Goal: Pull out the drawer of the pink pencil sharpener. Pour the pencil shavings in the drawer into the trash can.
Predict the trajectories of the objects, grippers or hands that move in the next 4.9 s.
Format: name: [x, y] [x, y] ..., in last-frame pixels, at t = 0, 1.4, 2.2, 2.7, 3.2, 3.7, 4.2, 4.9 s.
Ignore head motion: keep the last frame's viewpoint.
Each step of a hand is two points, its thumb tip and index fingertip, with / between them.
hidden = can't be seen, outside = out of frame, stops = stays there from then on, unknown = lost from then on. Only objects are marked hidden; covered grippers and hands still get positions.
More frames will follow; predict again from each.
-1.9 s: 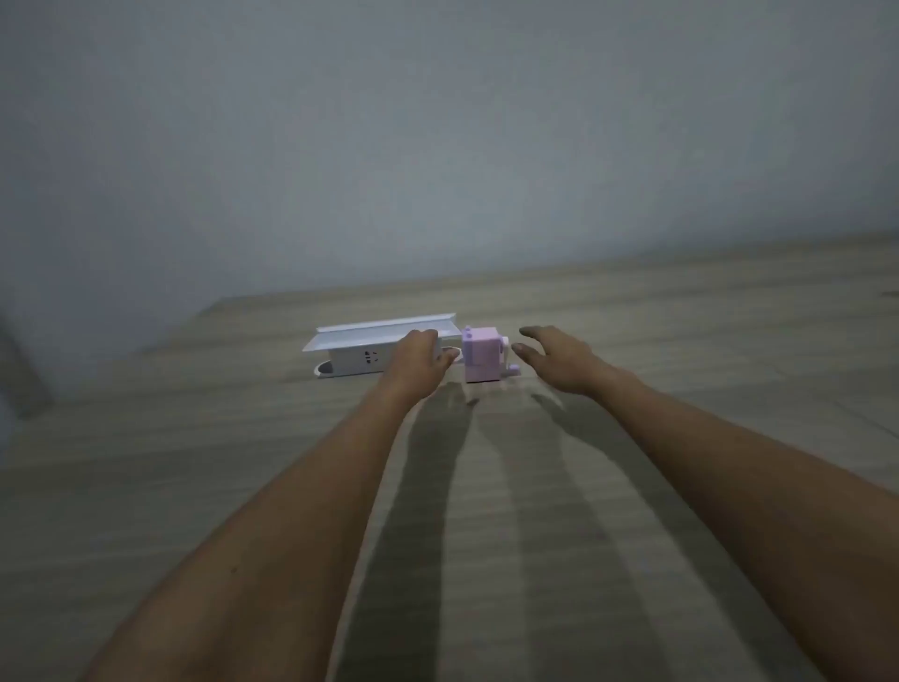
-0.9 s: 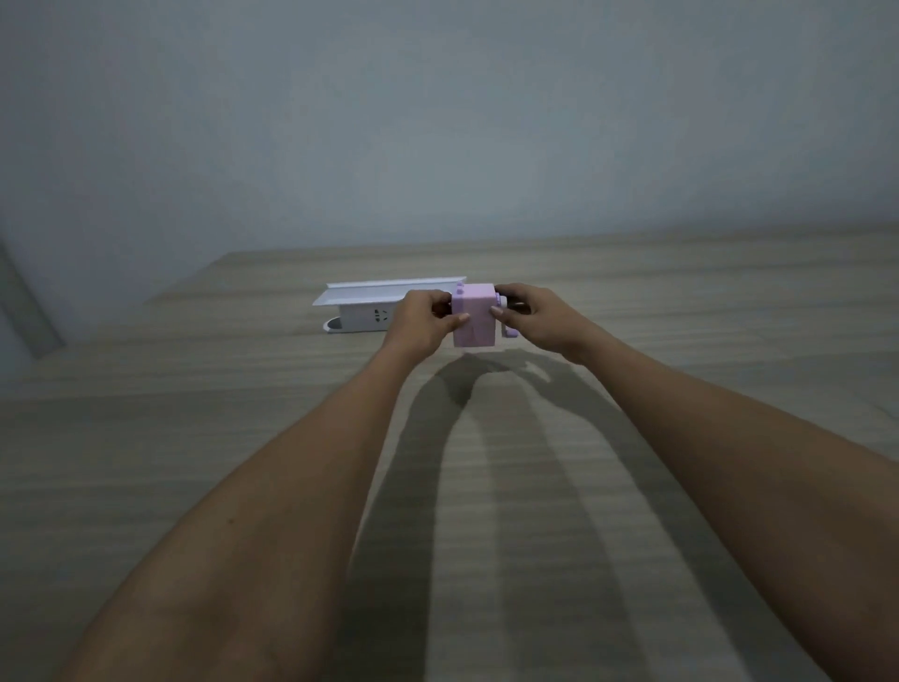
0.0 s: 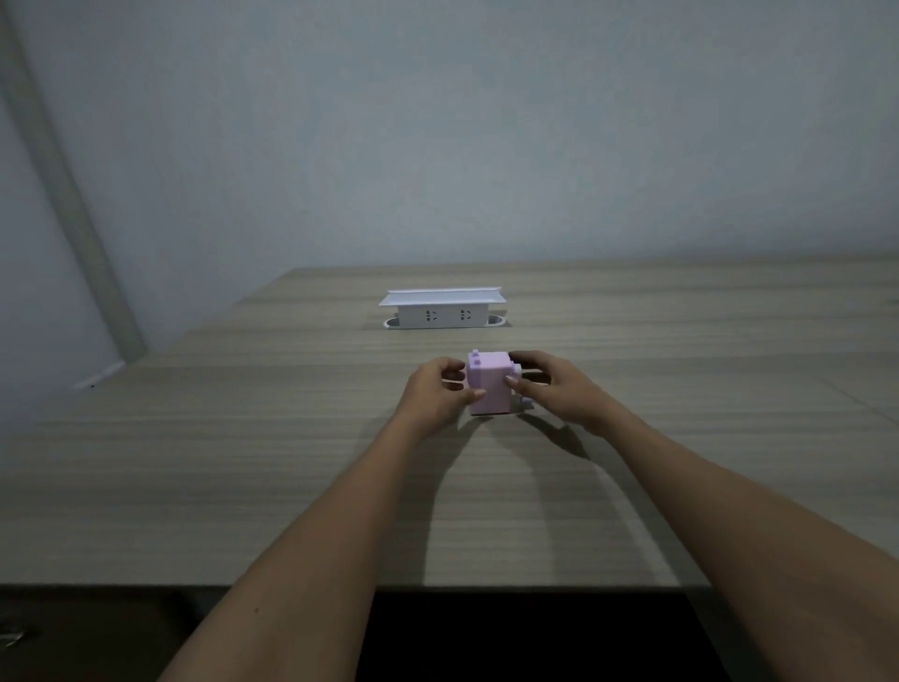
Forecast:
small pink sharpener drawer: hidden [432, 368] [657, 342] outside outside outside outside outside
left hand: [483, 399]/[464, 370] [425, 386]/[412, 351] [650, 358]/[618, 324] outside outside outside outside outside
right hand: [510, 379]/[509, 354] [504, 365]/[512, 335] [682, 364]/[671, 338] outside outside outside outside outside

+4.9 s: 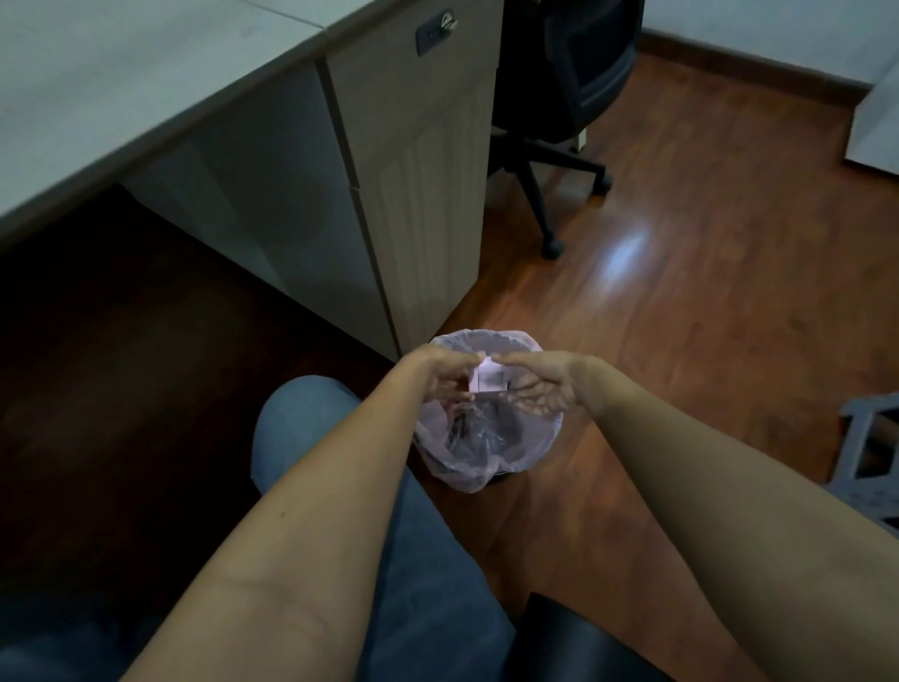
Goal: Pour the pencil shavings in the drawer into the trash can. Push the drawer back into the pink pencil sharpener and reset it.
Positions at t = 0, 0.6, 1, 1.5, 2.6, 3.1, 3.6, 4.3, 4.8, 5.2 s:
small pink sharpener drawer: [489, 375] [490, 380] [489, 362] [481, 353] outside outside hidden outside outside outside
left hand: [489, 353]/[479, 366] [489, 361]/[478, 375] [486, 353]/[477, 366] [474, 361]/[466, 354] outside outside unknown
right hand: [488, 352]/[502, 377] [490, 360]/[502, 370] [492, 353]/[503, 361] [493, 358]/[489, 354] outside outside unknown

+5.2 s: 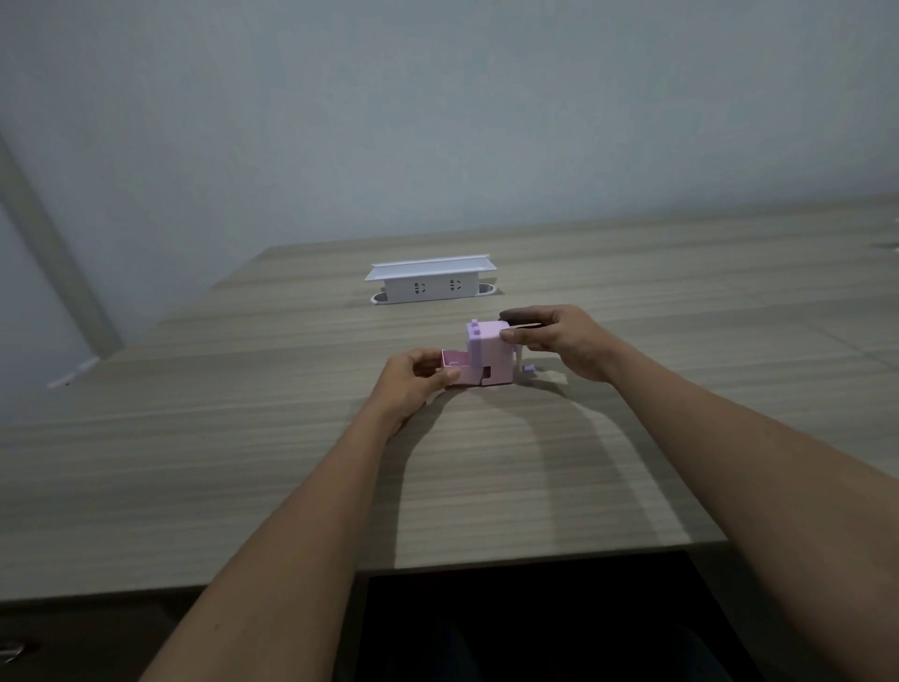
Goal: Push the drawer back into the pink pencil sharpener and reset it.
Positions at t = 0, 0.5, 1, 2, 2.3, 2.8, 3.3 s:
pink pencil sharpener: [490, 353] [491, 353] [489, 352] [488, 350] [503, 309] [513, 283] [514, 286]
left hand: [454, 379]/[447, 360] [452, 379]/[446, 359] [454, 381]/[447, 362] [475, 356]/[471, 334] [493, 312]/[489, 294] [505, 285]/[499, 269] [509, 289]/[500, 276]
right hand: [505, 336]/[502, 317] [507, 338]/[503, 320] [508, 337]/[504, 319] [505, 339]/[499, 323] [520, 301]/[513, 286] [530, 278]/[524, 266] [532, 279]/[528, 267]

